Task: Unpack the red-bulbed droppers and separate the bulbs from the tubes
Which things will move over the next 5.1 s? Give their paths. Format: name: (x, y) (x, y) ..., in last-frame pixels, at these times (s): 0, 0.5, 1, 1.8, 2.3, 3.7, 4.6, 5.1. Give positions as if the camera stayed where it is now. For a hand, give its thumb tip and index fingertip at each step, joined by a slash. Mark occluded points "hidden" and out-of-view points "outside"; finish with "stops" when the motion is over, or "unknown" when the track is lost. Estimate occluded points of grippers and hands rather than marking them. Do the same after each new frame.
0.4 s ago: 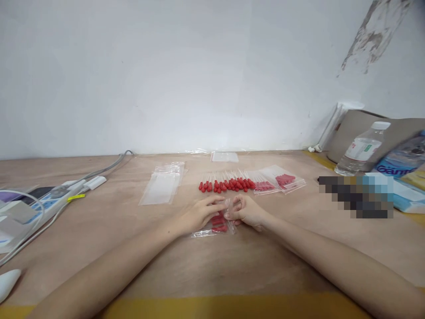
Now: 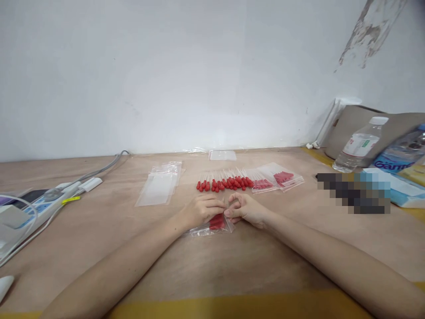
bunch of red-bulbed droppers: (216, 221) (216, 218) (215, 212) (216, 212) (220, 213) (219, 174) hidden hidden
left hand: (223, 213)/(226, 214) (218, 212)/(219, 215) (216, 223)/(219, 201) (213, 230)/(212, 201) (212, 231)/(213, 204) (205, 223)/(208, 203) (205, 223)/(208, 203) (207, 221)/(214, 209)
right hand: (223, 214)/(230, 202) (227, 211)/(233, 200) (227, 213)/(225, 217) (220, 217)/(219, 206) (219, 224)/(215, 215) (215, 175)/(216, 172) (236, 186)/(236, 189) (224, 217)/(221, 215)

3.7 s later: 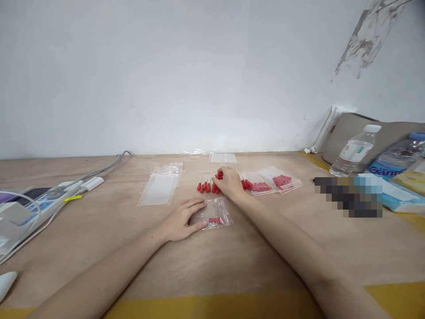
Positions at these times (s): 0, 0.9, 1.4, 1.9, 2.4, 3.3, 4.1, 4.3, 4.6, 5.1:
clear zip bag with red seal: (210, 214) (209, 214) (207, 214) (207, 213) (210, 214) (202, 220) (194, 210) (168, 186) (161, 187) (159, 188)
clear zip bag with red seal: (258, 183) (258, 183) (258, 183) (258, 183) (258, 183) (258, 183) (258, 185) (260, 185) (265, 168) (213, 236)
red-bulbed dropper: (212, 221) (212, 221) (212, 222) (213, 219) (227, 203) (252, 181) hidden hidden hidden hidden
bunch of red-bulbed droppers: (260, 185) (260, 185) (260, 185) (260, 185) (260, 185) hidden (258, 187) (262, 187) (266, 168) (221, 231)
left hand: (206, 223)/(208, 204) (206, 223)/(209, 204) (208, 221)/(214, 209) (209, 221)/(214, 207) (205, 226)/(212, 206) (207, 212)/(213, 206) (190, 198)/(184, 196) (165, 180)/(156, 178) (155, 184)/(148, 180) (174, 190)/(174, 183)
right hand: (216, 177)/(217, 174) (236, 187)/(236, 191) (224, 217)/(221, 215) (219, 223)/(219, 222) (233, 201)/(236, 204) (251, 176)/(250, 177) (261, 184)/(269, 192) (267, 179)/(270, 184) (275, 161)/(280, 163) (222, 220)/(225, 212)

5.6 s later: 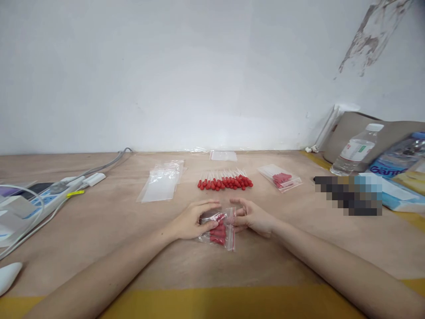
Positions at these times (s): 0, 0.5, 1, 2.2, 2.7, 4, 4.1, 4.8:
clear zip bag with red seal: (215, 228) (210, 225) (206, 226) (206, 226) (206, 231) (218, 214) stops
bunch of red-bulbed droppers: (217, 226) (215, 228) (213, 221) (214, 221) (214, 223) (224, 212) (223, 211) (232, 207)
bunch of red-bulbed droppers: (216, 238) (215, 236) (212, 231) (214, 229) (214, 230) (222, 218) stops
left hand: (218, 224)/(224, 206) (221, 220)/(228, 218) (221, 218)/(227, 209) (219, 215)/(223, 216) (220, 215)/(223, 219) (217, 225)/(222, 205) stops
right hand: (228, 220)/(229, 201) (218, 214)/(223, 199) (221, 213)/(222, 195) (222, 217)/(222, 202) (222, 213)/(226, 214) (230, 223)/(230, 211) (228, 223)/(227, 208) (230, 212)/(228, 207)

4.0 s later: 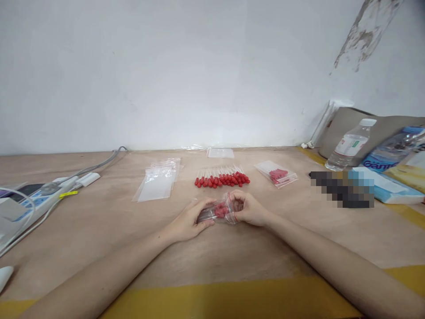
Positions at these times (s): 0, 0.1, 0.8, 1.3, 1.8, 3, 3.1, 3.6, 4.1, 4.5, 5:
bunch of red-bulbed droppers: (220, 209) (219, 209) (228, 204) (265, 167) (248, 176) stops
bunch of red-bulbed droppers: (218, 215) (218, 215) (220, 214) (220, 214) (220, 214) (220, 213) (219, 213) (218, 211) (220, 210) (233, 202) (255, 168)
left hand: (214, 222)/(218, 202) (213, 223)/(218, 202) (213, 221)/(218, 203) (214, 221)/(217, 204) (213, 221)/(217, 205) (212, 222)/(218, 206) (212, 221)/(218, 205) (210, 216)/(216, 203) (212, 222)/(218, 202) (210, 225)/(216, 201) (202, 226)/(212, 209)
right hand: (226, 220)/(226, 208) (225, 220)/(223, 205) (226, 209)/(225, 204) (274, 168)/(272, 168) (250, 179)/(250, 175) (257, 185)/(248, 178) (258, 185)/(250, 176) (232, 208)/(228, 207) (223, 217)/(223, 212) (235, 207)/(234, 200) (264, 168)/(262, 166)

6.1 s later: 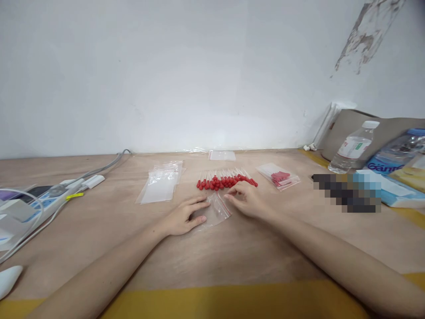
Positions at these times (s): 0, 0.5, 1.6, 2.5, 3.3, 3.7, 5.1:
clear zip bag with red seal: (211, 211) (211, 217) (164, 185) (163, 190) stops
clear zip bag with red seal: (277, 175) (277, 175) (272, 175) (221, 219) (224, 219) (219, 221) (209, 224)
bunch of red-bulbed droppers: (280, 176) (280, 176) (276, 179) (225, 209) (227, 209) (221, 215) (216, 222)
left hand: (205, 219)/(211, 203) (207, 214)/(211, 201) (161, 185)/(159, 179) (217, 175)/(214, 174) (211, 188)/(210, 189) (226, 216)/(233, 208) (223, 210)/(226, 214)
right hand: (227, 195)/(228, 197) (232, 213)/(218, 212) (279, 176)/(280, 177) (233, 195)/(234, 194) (238, 209)/(242, 197) (228, 215)/(235, 200) (225, 224)/(225, 206)

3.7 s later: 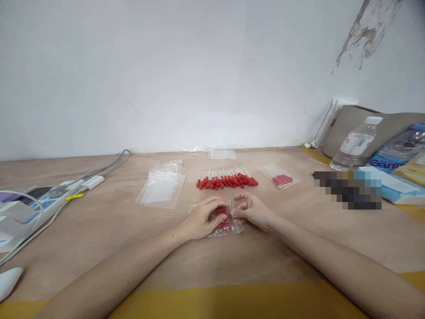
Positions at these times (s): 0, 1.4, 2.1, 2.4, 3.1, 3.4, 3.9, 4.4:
clear zip bag with red seal: (219, 220) (208, 224) stops
left hand: (226, 215)/(233, 207) (223, 209)/(226, 213) (225, 212)/(228, 214) (224, 211)/(224, 216) (223, 209)/(229, 210) (224, 210)/(227, 214) (220, 208)/(221, 213) (221, 209)/(220, 215)
right hand: (228, 214)/(235, 199) (225, 223)/(226, 205) (223, 225)/(236, 205) (223, 220)/(234, 205) (229, 219)/(232, 203) (227, 219)/(232, 204) (228, 218)/(224, 213) (231, 213)/(231, 219)

